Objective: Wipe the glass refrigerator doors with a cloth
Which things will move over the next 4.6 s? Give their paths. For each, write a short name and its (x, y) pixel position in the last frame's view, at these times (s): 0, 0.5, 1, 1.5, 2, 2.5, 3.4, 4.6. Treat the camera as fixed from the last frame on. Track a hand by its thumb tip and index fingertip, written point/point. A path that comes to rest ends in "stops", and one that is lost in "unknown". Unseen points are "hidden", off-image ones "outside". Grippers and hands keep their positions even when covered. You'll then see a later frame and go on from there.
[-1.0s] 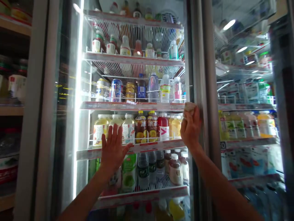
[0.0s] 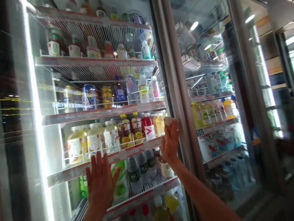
small beige cleaning cloth: (170, 123) (160, 132) (147, 145) (139, 158) (148, 158) (173, 149) (171, 146) (146, 164)
left hand: (118, 168)/(105, 155) (116, 172)/(106, 159) (118, 177)/(109, 164) (121, 181)/(111, 169) (121, 183)/(113, 170) (123, 184)/(114, 172) (124, 191)/(117, 179) outside/(122, 211)
right hand: (160, 139)/(160, 127) (152, 152)/(152, 138) (150, 163)/(146, 151) (149, 171)/(143, 160) (155, 174)/(149, 162) (166, 168)/(163, 155) (173, 171)/(168, 159) (154, 193)/(144, 182)

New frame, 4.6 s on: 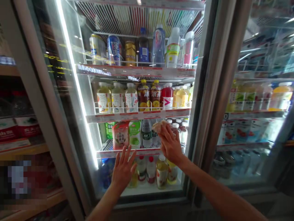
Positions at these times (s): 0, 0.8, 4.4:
small beige cleaning cloth: (160, 127) (128, 128) (76, 175)
left hand: (134, 162)/(137, 151) (112, 165)/(108, 153) (75, 194)/(84, 176)
right hand: (163, 149)/(157, 139) (134, 151)/(126, 141) (54, 172)/(64, 161)

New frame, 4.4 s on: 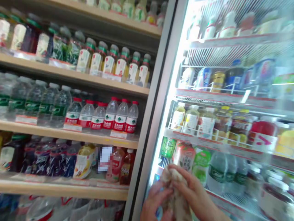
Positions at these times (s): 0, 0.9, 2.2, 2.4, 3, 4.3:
small beige cleaning cloth: (175, 190) (274, 83) outside (293, 70) (223, 58) (215, 82)
left hand: (169, 212)/(170, 193) (196, 110)/(190, 100) (241, 104)/(241, 88) outside (236, 64)/(228, 53) (230, 91)/(225, 80)
right hand: (172, 179)/(166, 168) (289, 79)/(285, 66) outside (284, 107)/(289, 85) outside outside

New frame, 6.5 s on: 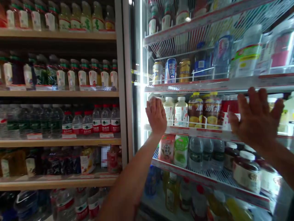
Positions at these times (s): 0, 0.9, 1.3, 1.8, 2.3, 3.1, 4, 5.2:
small beige cleaning cloth: (154, 103) (196, 115) (200, 115) (185, 118) (153, 111) (157, 115) (166, 112) (169, 133)
left hand: (169, 111)/(168, 100) (190, 124)/(199, 115) (196, 126)/(207, 117) (184, 128)/(193, 119) (167, 118)/(167, 107) (170, 121)/(168, 111) (182, 122)/(183, 111) (179, 143)/(184, 133)
right hand: (232, 111)/(240, 92) (230, 115)/(241, 96) (230, 117)/(243, 97) (232, 120)/(244, 102) (235, 123)/(245, 105) (232, 127)/(245, 109) (232, 129)/(245, 111) (233, 132)/(241, 115)

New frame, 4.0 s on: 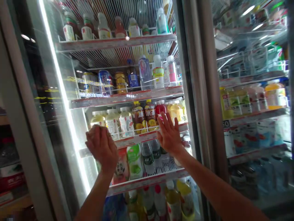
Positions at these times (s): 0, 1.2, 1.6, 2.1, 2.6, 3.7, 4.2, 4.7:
small beige cleaning cloth: (94, 133) (108, 154) (98, 158) (96, 156) (93, 155) (136, 143) (85, 138) (79, 139)
left hand: (119, 138)/(115, 127) (123, 161)/(124, 149) (113, 164)/(113, 153) unknown
right hand: (158, 131)/(159, 116) (159, 134)/(160, 119) (164, 137)/(163, 124) (171, 139)/(170, 128) (173, 141)/(171, 129) stops

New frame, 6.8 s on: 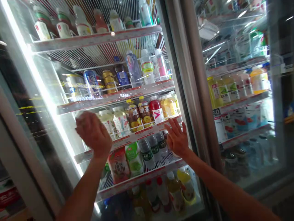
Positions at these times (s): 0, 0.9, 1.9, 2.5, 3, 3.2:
small beige cleaning cloth: (83, 118) (150, 126) (168, 128) (158, 155) (118, 140) (125, 161)
left hand: (114, 126)/(109, 113) (143, 132)/(151, 123) (171, 143)/(179, 134) (154, 157)/(162, 150) (127, 160)/(135, 151) (121, 166)/(131, 159)
right hand: (169, 135)/(164, 124) (169, 136)/(165, 125) (202, 137)/(203, 124) (179, 147)/(174, 135) (163, 146)/(157, 135) (159, 149)/(152, 139)

